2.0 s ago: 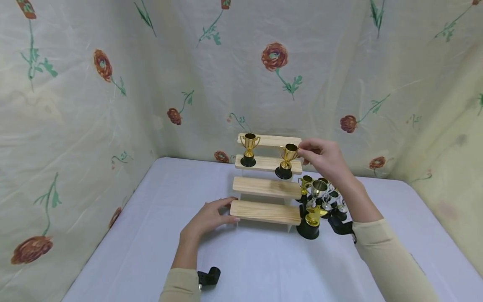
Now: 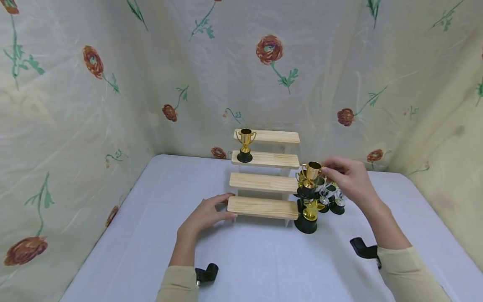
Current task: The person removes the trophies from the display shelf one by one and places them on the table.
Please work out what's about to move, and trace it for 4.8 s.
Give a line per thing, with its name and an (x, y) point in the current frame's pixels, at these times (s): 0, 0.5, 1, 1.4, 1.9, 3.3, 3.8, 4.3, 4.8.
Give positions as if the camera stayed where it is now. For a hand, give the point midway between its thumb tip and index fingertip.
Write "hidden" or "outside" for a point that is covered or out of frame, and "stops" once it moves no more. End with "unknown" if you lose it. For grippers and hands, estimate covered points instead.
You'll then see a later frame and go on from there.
small gold cup trophy with black base: (309, 180) (314, 184) (321, 184) (326, 185) (331, 186) (331, 205) (330, 209) stops
right hand: (324, 167) (329, 171) (335, 172) (342, 173) (348, 176) (345, 193) (343, 198) (343, 200) (342, 201)

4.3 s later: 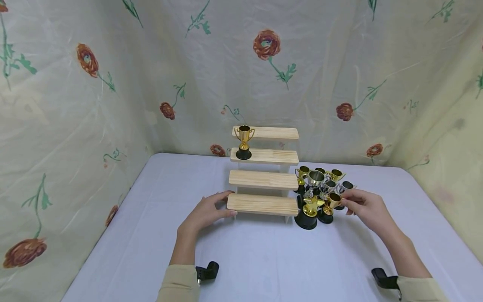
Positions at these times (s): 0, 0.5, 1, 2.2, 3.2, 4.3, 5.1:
right hand: (343, 196) (341, 197) (342, 197) (346, 189) (324, 178) (305, 168) (292, 163)

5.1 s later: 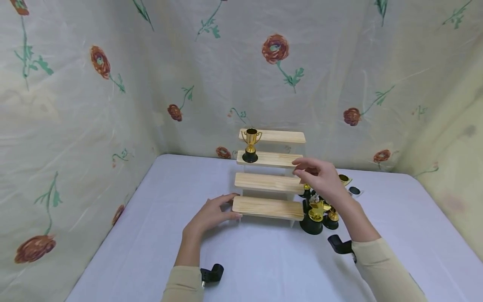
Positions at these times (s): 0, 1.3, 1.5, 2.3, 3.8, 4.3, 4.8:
small gold cup trophy with black base: (251, 145) (251, 145) (251, 145) (251, 145) (252, 146) (257, 146) (263, 150)
right hand: (298, 167) (285, 154) (283, 151) (276, 143) (266, 136) (272, 138) (278, 141)

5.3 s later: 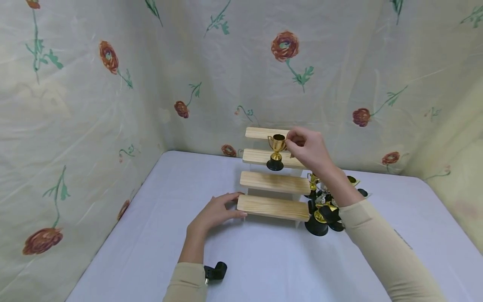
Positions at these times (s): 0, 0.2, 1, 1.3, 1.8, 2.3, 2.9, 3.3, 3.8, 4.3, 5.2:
small gold cup trophy with black base: (276, 152) (283, 154) (296, 164) (301, 167) (309, 172) (312, 176) (321, 179) (330, 181) (335, 185) (341, 187) (354, 190)
right hand: (292, 143) (297, 144) (311, 154) (317, 158) (325, 162) (329, 166) (338, 168) (346, 169) (353, 172) (358, 175) (371, 179)

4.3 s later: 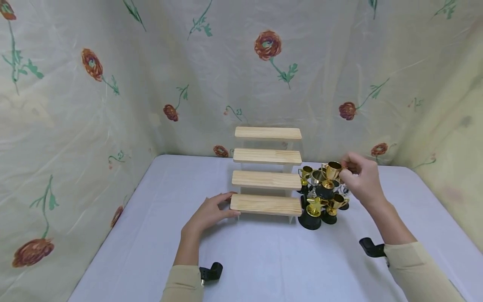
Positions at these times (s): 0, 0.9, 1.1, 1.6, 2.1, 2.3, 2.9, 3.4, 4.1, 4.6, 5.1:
small gold cup trophy with black base: (329, 180) (341, 183) (344, 183) (355, 183) (365, 186) (367, 187) (367, 194) (359, 201) (352, 206) stops
right hand: (345, 168) (357, 171) (361, 171) (372, 173) (381, 175) (383, 176) (382, 184) (372, 190) (365, 195) stops

